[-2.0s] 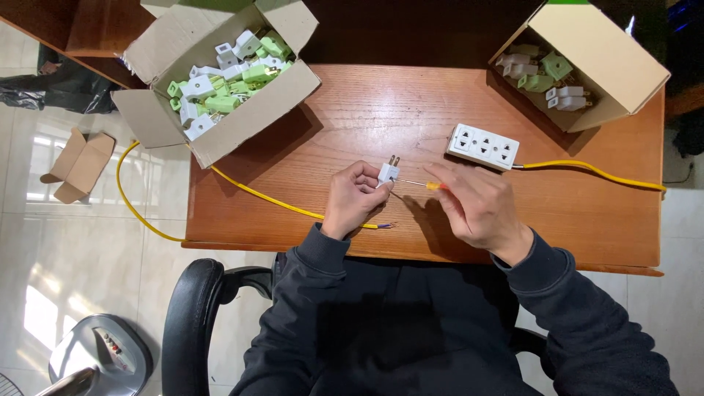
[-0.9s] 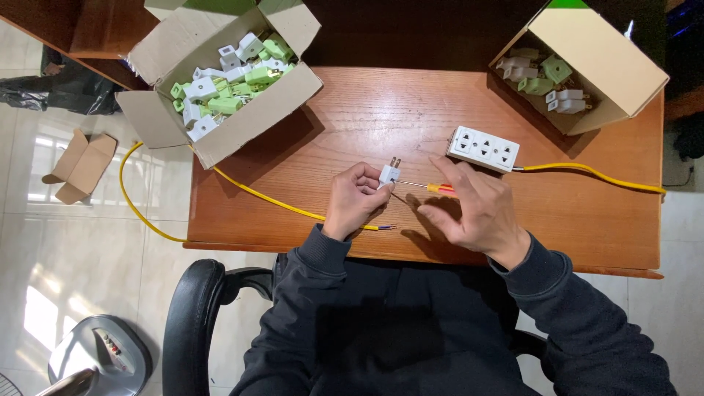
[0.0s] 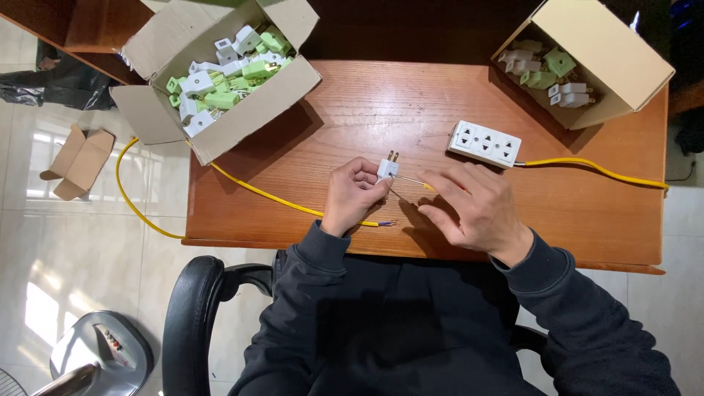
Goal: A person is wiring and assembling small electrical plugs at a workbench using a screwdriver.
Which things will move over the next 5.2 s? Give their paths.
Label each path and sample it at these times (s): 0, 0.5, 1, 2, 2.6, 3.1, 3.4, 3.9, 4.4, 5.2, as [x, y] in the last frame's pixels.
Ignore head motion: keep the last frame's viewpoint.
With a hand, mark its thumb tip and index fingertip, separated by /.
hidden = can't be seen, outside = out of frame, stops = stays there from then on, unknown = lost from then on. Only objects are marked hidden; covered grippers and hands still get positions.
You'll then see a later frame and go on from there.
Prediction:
screwdriver with yellow and red handle: [429, 186] [427, 187] [430, 182] [410, 153] [408, 150] [406, 147] [405, 145] [405, 145] hidden hidden
white plug base half with ribbed interior: [385, 172] [386, 172] [382, 167] [383, 167] [387, 159] [384, 157] [377, 150] [373, 150] [379, 157] [370, 155]
brass plug pin: [391, 156] [391, 157] [386, 151] [383, 148] [392, 141] [389, 142] [374, 140] [368, 141] [375, 149] [380, 151]
brass plug pin: [396, 157] [397, 158] [392, 152] [390, 148] [397, 141] [395, 141] [380, 138] [375, 140] [383, 147] [386, 150]
left hand: [390, 183]/[383, 173] [392, 183]/[384, 174] [391, 178]/[383, 169] [390, 186]/[384, 155] [387, 162]/[392, 142] [385, 162]/[386, 135] [374, 158]/[373, 131] [367, 158]/[370, 129] [373, 163]/[383, 143] [365, 158]/[366, 143]
right hand: [420, 204]/[417, 175] [436, 193]/[419, 174] [432, 192]/[424, 172] [399, 197]/[399, 160] [387, 175]/[393, 146] [383, 172]/[393, 143] [389, 180]/[398, 150] [395, 187]/[399, 159] [381, 143]/[374, 134] [385, 141]/[383, 140]

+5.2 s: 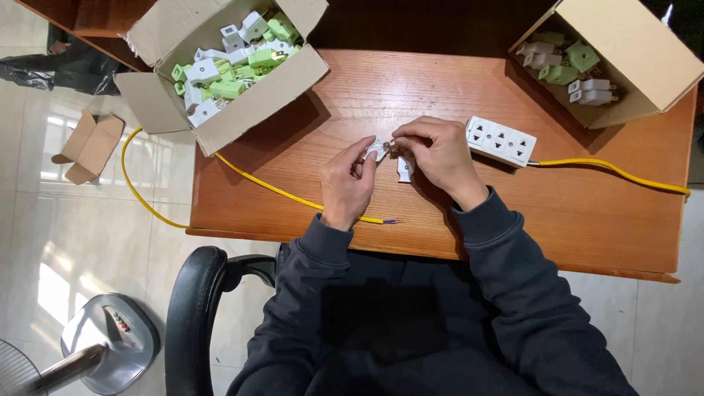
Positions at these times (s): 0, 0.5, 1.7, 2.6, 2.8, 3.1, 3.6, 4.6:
screwdriver with yellow and red handle: hidden hidden [435, 170] [440, 170] [438, 171] [440, 171] [440, 182] [441, 187]
brass plug pin: [388, 146] [384, 151] [365, 154] [382, 161] [383, 161] [382, 164] [388, 172] [387, 173]
left hand: [373, 154]/[374, 138] [380, 154]/[383, 143] [374, 160]/[374, 147] [382, 166]/[386, 154] [388, 172]/[388, 154] [384, 169]/[387, 155] [390, 177]/[393, 167] [389, 176]/[394, 167]
right hand: [394, 136]/[392, 135] [388, 142]/[386, 141] [445, 186]/[447, 171] [471, 173]/[460, 163] [469, 175]/[459, 164] [471, 176]/[460, 164] [452, 191]/[445, 179] [440, 197]/[440, 182]

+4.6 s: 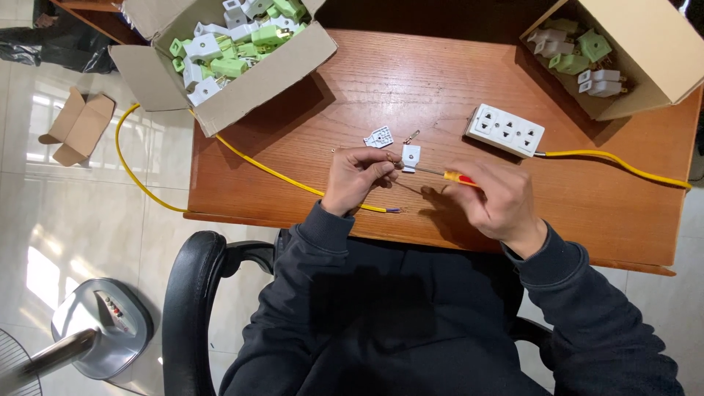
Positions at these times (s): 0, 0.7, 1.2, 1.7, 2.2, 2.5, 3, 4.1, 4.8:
screwdriver with yellow and red handle: [449, 175] [448, 177] [463, 160] [463, 157] [463, 158] [464, 158] [467, 156] [467, 165] [467, 164]
brass plug pin: [411, 137] [411, 137] [411, 137] [411, 137] [411, 137] [413, 133] [413, 133] [414, 153] [413, 154]
left hand: [394, 163]/[399, 154] [395, 164]/[401, 155] [390, 158]/[394, 140] [392, 153]/[396, 148] [410, 141]/[404, 133] [409, 140]/[404, 132] [411, 135]/[410, 133] [413, 155]/[415, 148] [413, 157]/[416, 152]
right hand: [448, 185]/[448, 170] [442, 183]/[441, 169] [467, 160]/[463, 149] [466, 160]/[464, 146] [465, 161]/[463, 147] [465, 162]/[463, 148] [471, 159]/[465, 146] [468, 167]/[475, 142] [469, 168]/[471, 144]

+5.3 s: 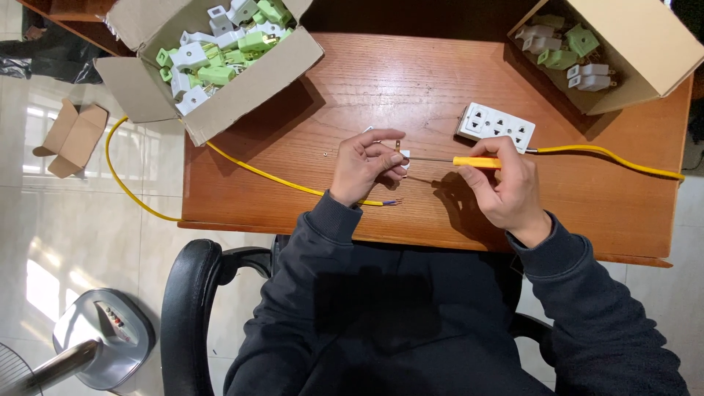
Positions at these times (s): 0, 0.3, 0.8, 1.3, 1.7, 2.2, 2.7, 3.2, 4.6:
screwdriver with yellow and red handle: [456, 161] [459, 154] [461, 154] [461, 154] [461, 158] [461, 160] [461, 161] [461, 163] [427, 136]
right hand: [465, 163]/[476, 153] [468, 155]/[480, 147] [470, 154]/[479, 150] [464, 154]/[480, 144] [468, 157]/[474, 151] [472, 152]/[473, 141] [466, 159]/[470, 138] [464, 157]/[464, 142] [434, 148]/[430, 132]

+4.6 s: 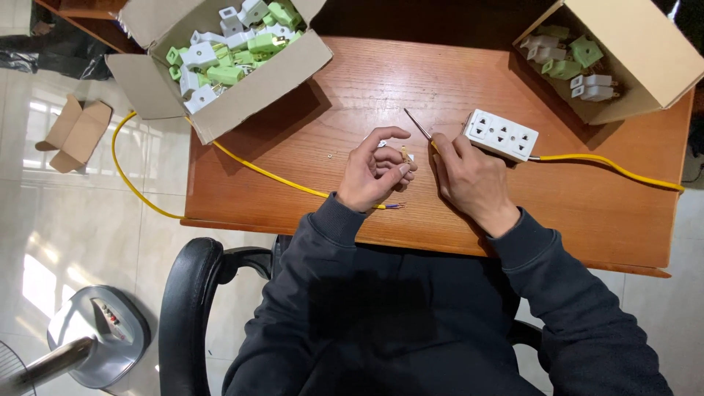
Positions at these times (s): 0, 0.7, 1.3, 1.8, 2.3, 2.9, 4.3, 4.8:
brass plug pin: [406, 157] [424, 164] [423, 172] [419, 173] [416, 177] [410, 186] stops
left hand: [407, 167]/[408, 133] [415, 175]/[424, 132] [408, 165]/[412, 137] [399, 199]/[402, 193] [403, 197]/[401, 193] [402, 189]/[404, 187] [401, 192]/[405, 178] [400, 191]/[390, 182]
right hand: [437, 153]/[434, 136] [429, 164]/[421, 148] [437, 162]/[427, 167] [427, 169]/[424, 170] [424, 175]/[421, 175] [419, 186]/[414, 188] [419, 189]/[413, 191] [420, 184]/[416, 185]

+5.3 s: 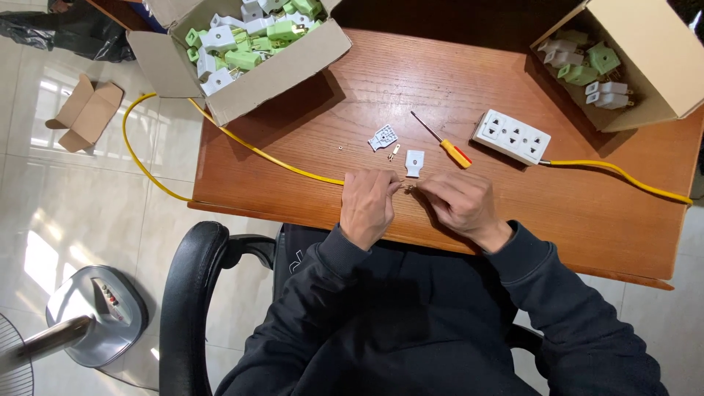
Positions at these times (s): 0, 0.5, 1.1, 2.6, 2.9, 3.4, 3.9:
left hand: [401, 181]/[395, 183] [405, 189]/[405, 187] [410, 192]/[409, 187] stops

